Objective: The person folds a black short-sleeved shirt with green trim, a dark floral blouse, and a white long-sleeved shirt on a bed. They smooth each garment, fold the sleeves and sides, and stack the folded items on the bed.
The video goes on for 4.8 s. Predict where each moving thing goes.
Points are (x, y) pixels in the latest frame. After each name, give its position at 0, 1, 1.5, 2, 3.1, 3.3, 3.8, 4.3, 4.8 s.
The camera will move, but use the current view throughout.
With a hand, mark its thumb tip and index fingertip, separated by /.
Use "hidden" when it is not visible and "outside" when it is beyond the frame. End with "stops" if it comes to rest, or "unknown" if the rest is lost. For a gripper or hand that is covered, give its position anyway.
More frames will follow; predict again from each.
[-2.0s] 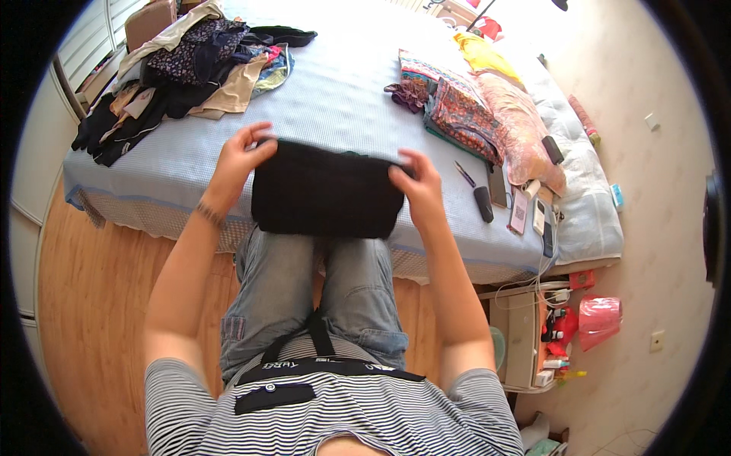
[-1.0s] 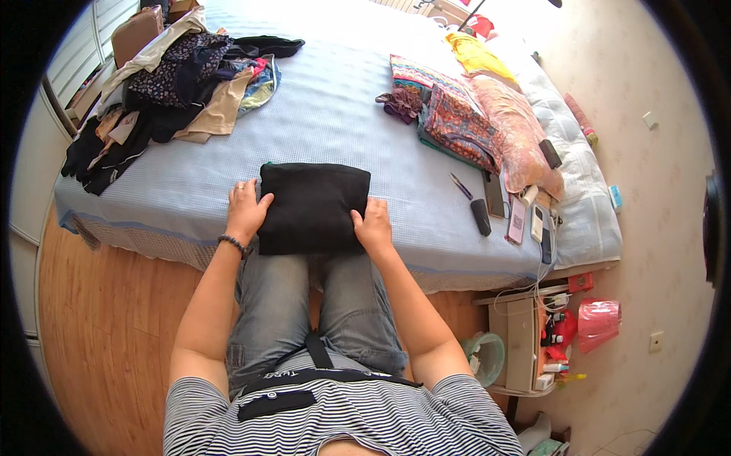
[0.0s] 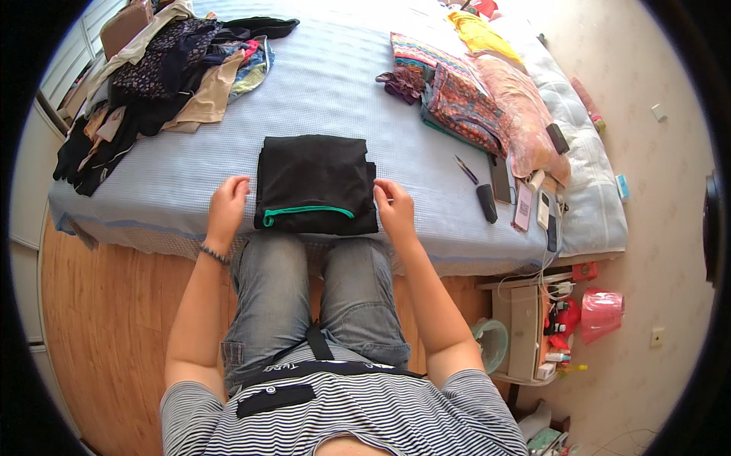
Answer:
black shirt with green trim: (315, 185) (317, 187) (317, 184) (316, 184) (316, 175) (315, 185) (349, 194) (496, 97) (478, 110)
left hand: (243, 183)/(251, 181) (265, 149)/(267, 158) (270, 178)/(263, 191) (264, 202)/(253, 192) (338, 219)/(340, 191) (289, 196)/(267, 167) (291, 194)/(297, 189) (460, 84)/(464, 71) (294, 134)/(295, 119)
right hand: (374, 188)/(374, 183) (368, 152)/(366, 158) (371, 173)/(373, 181) (367, 185)/(374, 187) (378, 172)/(382, 174) (348, 190)/(370, 187) (386, 188)/(385, 169) (523, 118)/(526, 107) (451, 117)/(459, 105)

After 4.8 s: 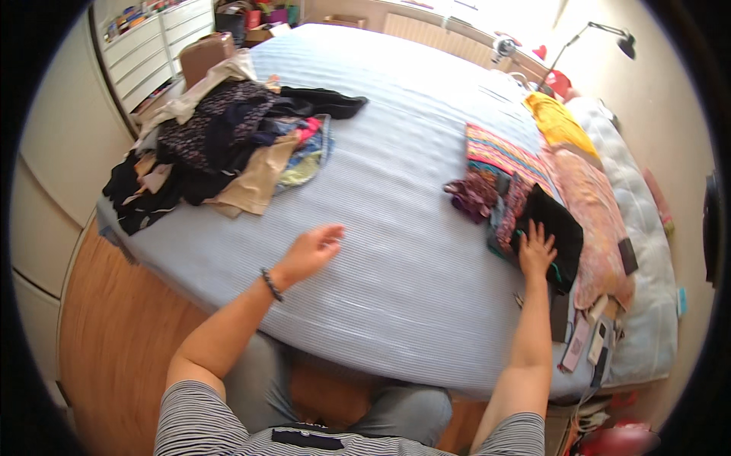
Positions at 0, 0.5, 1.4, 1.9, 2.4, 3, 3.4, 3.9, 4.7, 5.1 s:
dark floral blouse: (215, 123) (214, 127) (357, 322) (331, 408) (306, 395) outside (269, 440) (331, 358) stops
left hand: (339, 247)/(343, 228) (209, 143)/(206, 136) (356, 429)/(367, 419) (344, 424)/(360, 400) (242, 345)/(257, 344) unknown
right hand: (520, 235)/(531, 220) (375, 328)/(378, 311) (379, 348)/(382, 334) (384, 429)/(393, 391) (475, 406)/(478, 396) outside unknown

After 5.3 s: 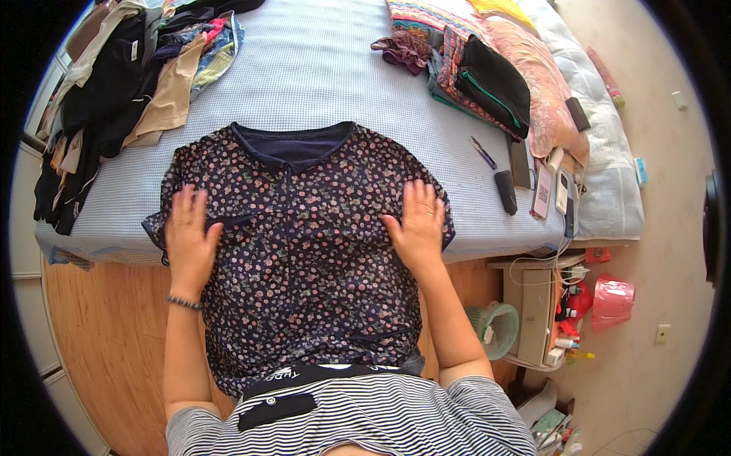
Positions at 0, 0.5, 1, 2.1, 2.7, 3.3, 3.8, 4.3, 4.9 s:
dark floral blouse: (304, 251) (306, 251) (297, 258) (297, 285) (312, 292) (298, 283) (293, 279) (284, 272) (291, 275)
left hand: (216, 222)/(200, 191) (161, 217)/(156, 212) (135, 247)/(128, 242) (184, 382)/(191, 364) (146, 388)/(150, 367) (181, 390)/(179, 382) (165, 363)/(173, 361) (165, 366)/(176, 353) (156, 374)/(173, 361)
right hand: (386, 215)/(411, 184) (437, 223)/(441, 220) (457, 235)/(467, 226) (439, 341)/(439, 324) (475, 337)/(473, 330) (410, 375)/(406, 366) (424, 354)/(422, 353) (430, 325)/(429, 327) (431, 324)/(430, 325)

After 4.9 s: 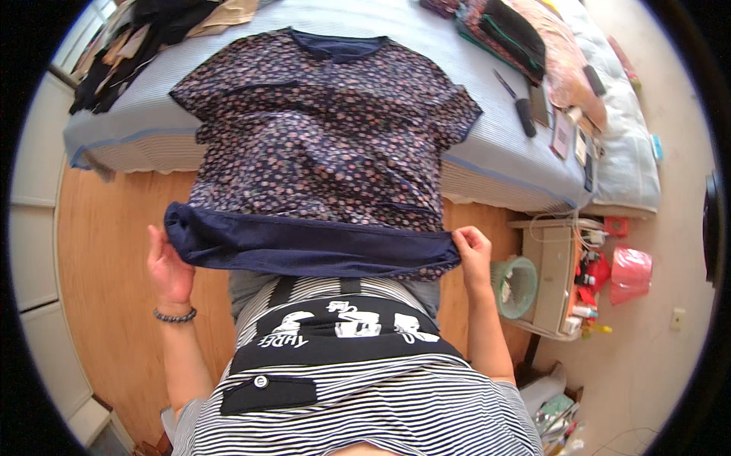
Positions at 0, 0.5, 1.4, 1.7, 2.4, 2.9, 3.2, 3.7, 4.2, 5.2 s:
dark floral blouse: (322, 148) (326, 147) (310, 171) (298, 165) (271, 156) (341, 160) (342, 163) (340, 161) (343, 161) (346, 171)
left hand: (151, 228)/(176, 212) (152, 230)/(169, 215) (200, 303)/(208, 296) (203, 281)/(208, 278) (213, 308)/(206, 283) (304, 293)/(308, 258) (272, 286)/(266, 258) (227, 265)/(241, 252) (246, 253)/(246, 246) (261, 304)/(269, 293)
right hand: (454, 232)/(453, 235) (456, 235)/(457, 235) (447, 275)/(440, 263) (249, 100)/(244, 81) (219, 45)/(216, 40) (343, 62)/(367, 50) (361, 64)/(379, 51) (288, 274)/(283, 248) (286, 238)/(285, 207) (310, 277)/(286, 259)

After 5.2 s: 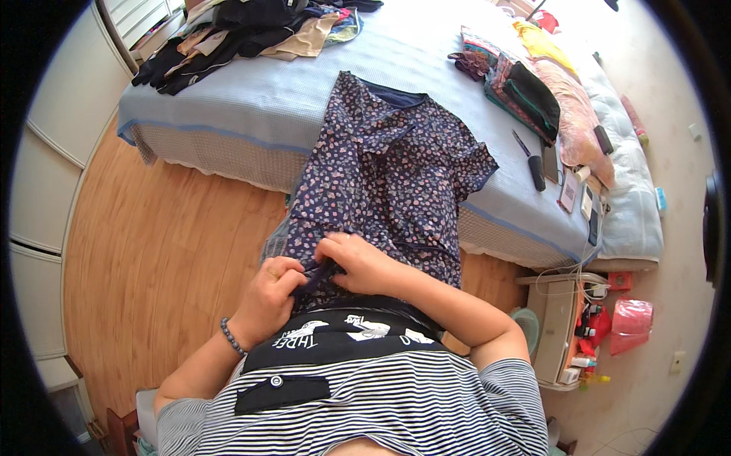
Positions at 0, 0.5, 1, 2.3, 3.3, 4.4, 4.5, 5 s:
dark floral blouse: (383, 196) (385, 215) (368, 204) (394, 200) (384, 200) (368, 192) (368, 194) (369, 199)
left hand: (288, 293)/(300, 282) (293, 241)/(292, 233) (336, 88)/(349, 100) (421, 132)/(422, 140) (406, 113)/(399, 108) (294, 256)/(289, 248) (305, 278)/(303, 265) (289, 290)/(301, 270)
right hand: (336, 280)/(319, 260) (368, 205)/(365, 186) (360, 130)/(359, 126) (475, 170)/(481, 163) (386, 320)/(391, 278) (395, 284)/(391, 282) (389, 287)/(385, 270) (395, 315)/(404, 280)

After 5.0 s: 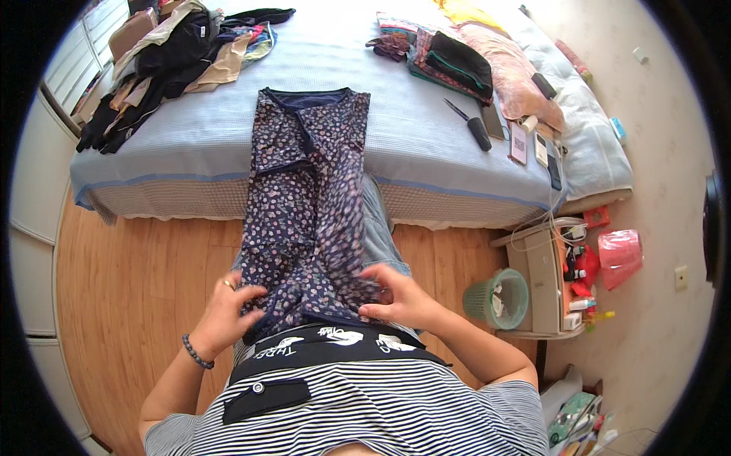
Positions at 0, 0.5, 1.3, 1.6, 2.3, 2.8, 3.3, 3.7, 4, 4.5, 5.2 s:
dark floral blouse: (306, 205) (309, 200) (308, 187) (318, 204) (316, 202) (318, 200) (314, 213) (305, 201) (311, 183) (306, 198) (305, 201)
left hand: (257, 313)/(262, 291) (347, 326)/(366, 308) (351, 302)/(362, 296) (323, 178)/(317, 150) (316, 162)/(330, 147) (314, 160)/(326, 145) (347, 179)/(342, 153) (348, 185)/(347, 156) (321, 210)/(322, 189) (304, 269)/(311, 266) (301, 286)/(302, 252)
right hand: (361, 311)/(361, 275) (360, 138)/(373, 134) (318, 119)/(323, 123) (351, 133)/(350, 134) (351, 123)/(353, 130) (354, 109)/(361, 106) (362, 108)/(369, 112) (360, 100)/(367, 97) (368, 146)/(374, 147) (365, 213)/(372, 210) (381, 294)/(346, 281)

